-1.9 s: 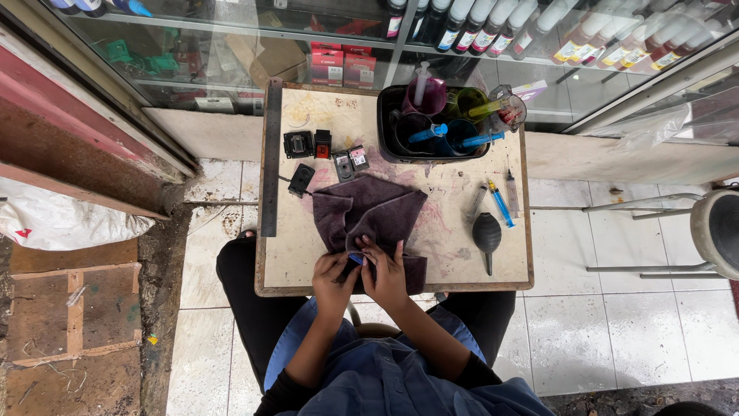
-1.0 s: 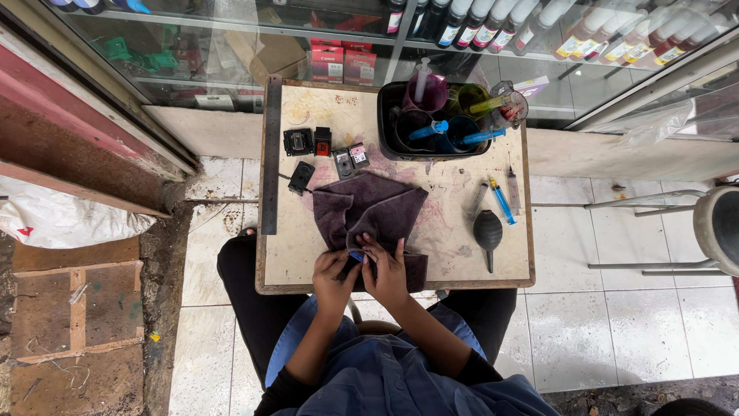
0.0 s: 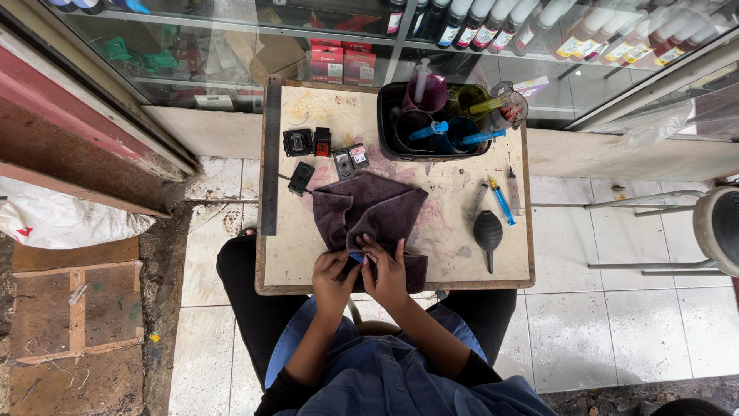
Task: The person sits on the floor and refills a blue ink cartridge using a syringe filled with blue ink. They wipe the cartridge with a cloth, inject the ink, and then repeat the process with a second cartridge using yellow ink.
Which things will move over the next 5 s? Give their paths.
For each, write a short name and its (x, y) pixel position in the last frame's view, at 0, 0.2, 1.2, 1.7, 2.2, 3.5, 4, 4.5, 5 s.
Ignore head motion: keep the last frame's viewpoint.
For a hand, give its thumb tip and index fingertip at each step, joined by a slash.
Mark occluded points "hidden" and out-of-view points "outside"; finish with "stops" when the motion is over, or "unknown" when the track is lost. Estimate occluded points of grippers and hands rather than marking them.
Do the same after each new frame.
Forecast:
right hand: (364, 257)/(362, 252) (365, 258)/(362, 252) (420, 234)/(430, 222) (418, 275)/(429, 271) (418, 267)/(427, 273) (362, 271)/(353, 245) stops

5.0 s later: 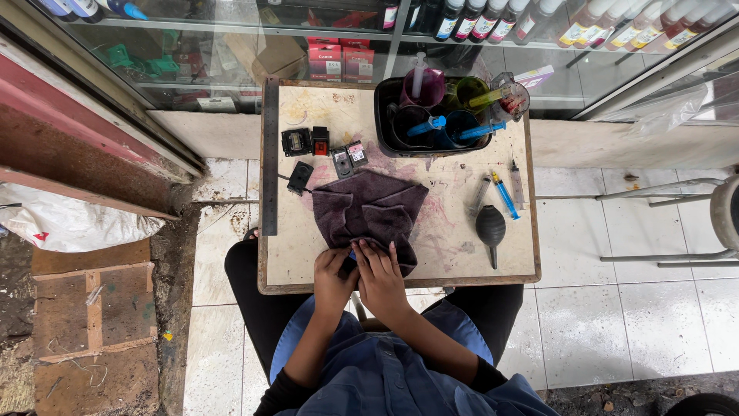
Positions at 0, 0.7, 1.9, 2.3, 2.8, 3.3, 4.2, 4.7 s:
blue-topped ink cartridge: (349, 262) (348, 262) (355, 253) (356, 255) (356, 255) (356, 255) (353, 251) (347, 240)
dark purple cloth: (369, 214) (370, 214) (369, 216) (367, 220) (368, 218) (369, 222) (374, 228) (390, 238)
left hand: (360, 264)/(351, 252) (361, 263)/(352, 253) (360, 266)/(351, 254) (359, 265)/(351, 255) (358, 266)/(350, 254) (358, 268)/(350, 252) (354, 263)/(346, 248) (355, 255)/(334, 246)
right hand: (361, 270)/(351, 244) (362, 270)/(350, 244) (369, 268)/(354, 258) (385, 253)/(388, 242) (366, 262)/(356, 250) (389, 265)/(377, 259) (413, 197)/(422, 195) (382, 239)/(391, 224)

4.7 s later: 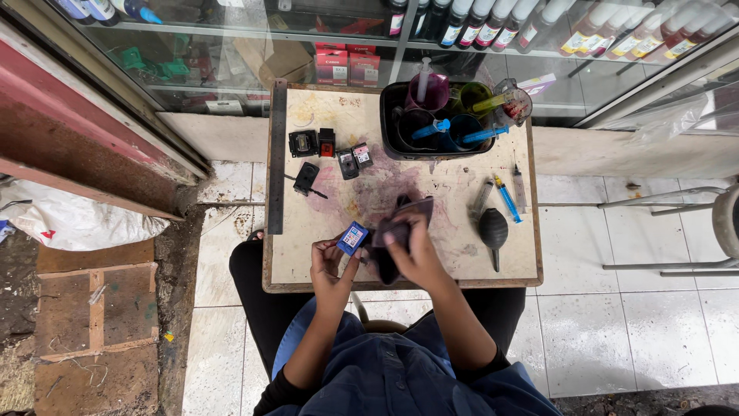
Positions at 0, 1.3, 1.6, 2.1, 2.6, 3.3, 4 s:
blue-topped ink cartridge: (352, 239) (363, 263) (368, 263) (376, 268) (375, 261) (361, 259) (357, 251)
dark purple cloth: (395, 237) (403, 242) (404, 241) (409, 240) (411, 243) (409, 247) (411, 262)
left hand: (360, 254)/(339, 245) (367, 268)/(359, 255) (374, 271)/(363, 258) (380, 275)/(375, 259) (376, 270)/(371, 254) (366, 269)/(358, 257) (364, 263)/(350, 256)
right hand: (386, 238)/(395, 223) (378, 262)/(368, 251) (386, 260)/(377, 246) (390, 268)/(384, 256) (386, 276)/(380, 266) (378, 270)/(368, 262) (452, 229)/(452, 215)

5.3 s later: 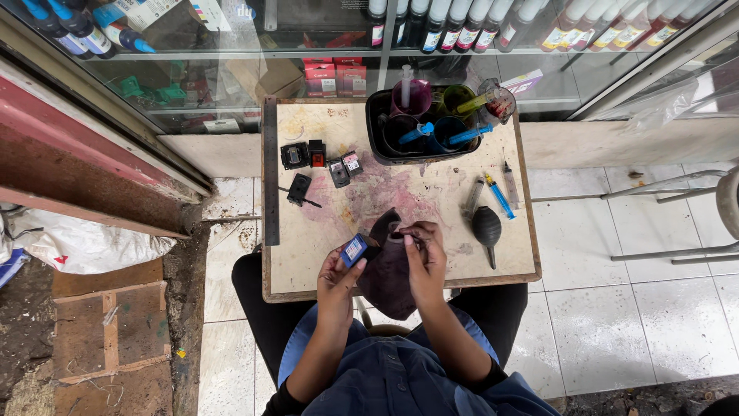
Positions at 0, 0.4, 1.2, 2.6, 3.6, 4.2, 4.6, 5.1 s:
blue-topped ink cartridge: (359, 248) (352, 250) (364, 251) (369, 246) stops
dark purple cloth: (389, 268) (394, 264) (405, 261) (407, 265) (402, 271) (399, 272) (404, 268) (398, 271)
left hand: (364, 262)/(351, 245) (352, 262)/(343, 244) (355, 259)/(365, 249) (353, 246)/(379, 247) (366, 252)/(382, 250) (366, 252)/(376, 249) (361, 252)/(372, 255) (364, 251)/(370, 262)
right hand: (410, 236)/(404, 231) (406, 245)/(419, 230) (419, 254)/(416, 249) (427, 231)/(433, 225) (403, 254)/(400, 247) (399, 257)/(394, 251) (415, 247)/(415, 238) (398, 258)/(390, 250)

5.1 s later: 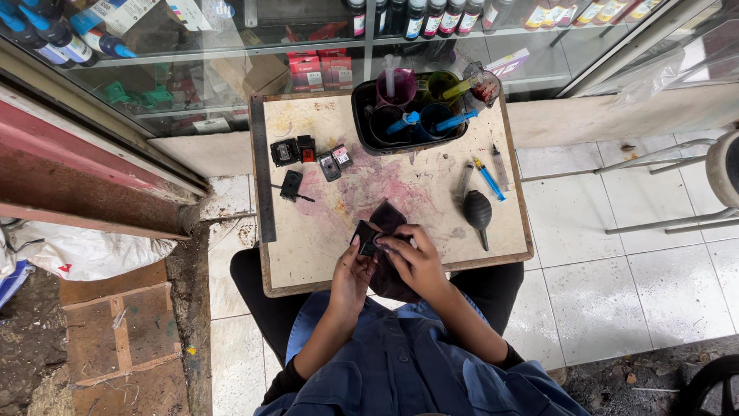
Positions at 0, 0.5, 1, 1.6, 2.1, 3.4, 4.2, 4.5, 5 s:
blue-topped ink cartridge: (366, 238) (368, 241) (350, 238) (363, 247) (366, 250) (313, 200) (313, 193) stops
dark purple cloth: (390, 259) (392, 257) (393, 254) (391, 251) (388, 235) (381, 234) (379, 225) (380, 226) (394, 235)
black cartridge with pink-white label: (342, 156) (342, 156) (342, 156) (342, 156) (342, 156) (342, 156) (342, 156) (344, 157) (364, 217)
left hand: (357, 242)/(364, 252) (362, 243)/(368, 255) (349, 247)/(348, 239) (377, 258)/(358, 248) (374, 251)/(362, 245) (319, 210)/(304, 202) (339, 190)/(302, 183) (351, 169)/(332, 142) (383, 227)/(359, 207)
right hand: (390, 247)/(381, 240) (398, 245)/(386, 238) (415, 230)/(417, 228) (403, 235)/(404, 231) (381, 259)/(382, 258) (383, 268)/(384, 235) (381, 252)/(382, 221) (381, 253)/(382, 222) (498, 102)/(496, 99)

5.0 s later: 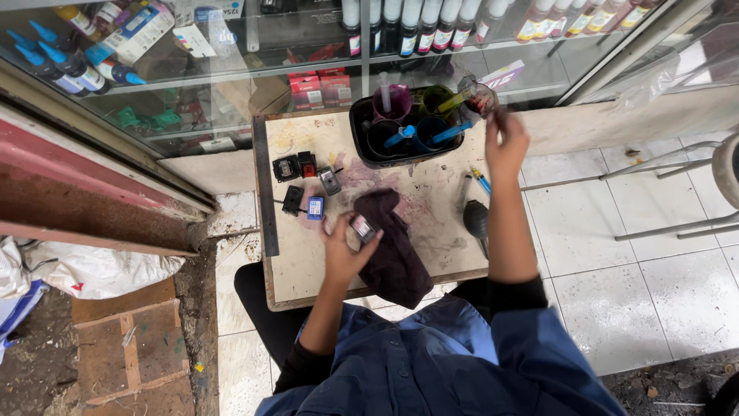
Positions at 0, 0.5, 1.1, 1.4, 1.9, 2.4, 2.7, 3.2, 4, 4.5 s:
black cartridge with pink-white label: (363, 229) (387, 252) stops
yellow ink syringe: (453, 102) (441, 94) (442, 96) (442, 94) (450, 96) (453, 91) (450, 88) (449, 88) (462, 85) (472, 92)
left hand: (381, 238)/(357, 218) (392, 266)/(384, 238) (394, 263)/(385, 240) (394, 263)/(385, 240) (422, 145)/(413, 126) (447, 102)/(445, 86) (454, 90)/(447, 85) (454, 85)/(440, 96) (454, 73)/(439, 51) (398, 261)/(390, 225)
right hand: (491, 113)/(490, 111) (444, 87)/(458, 79) (447, 79)/(456, 78) (448, 76)/(458, 75) (456, 77)/(468, 79) (454, 81)/(468, 76) (454, 81)/(464, 76) (455, 84)/(463, 78) (476, 66)/(486, 63) (487, 77)/(487, 82)

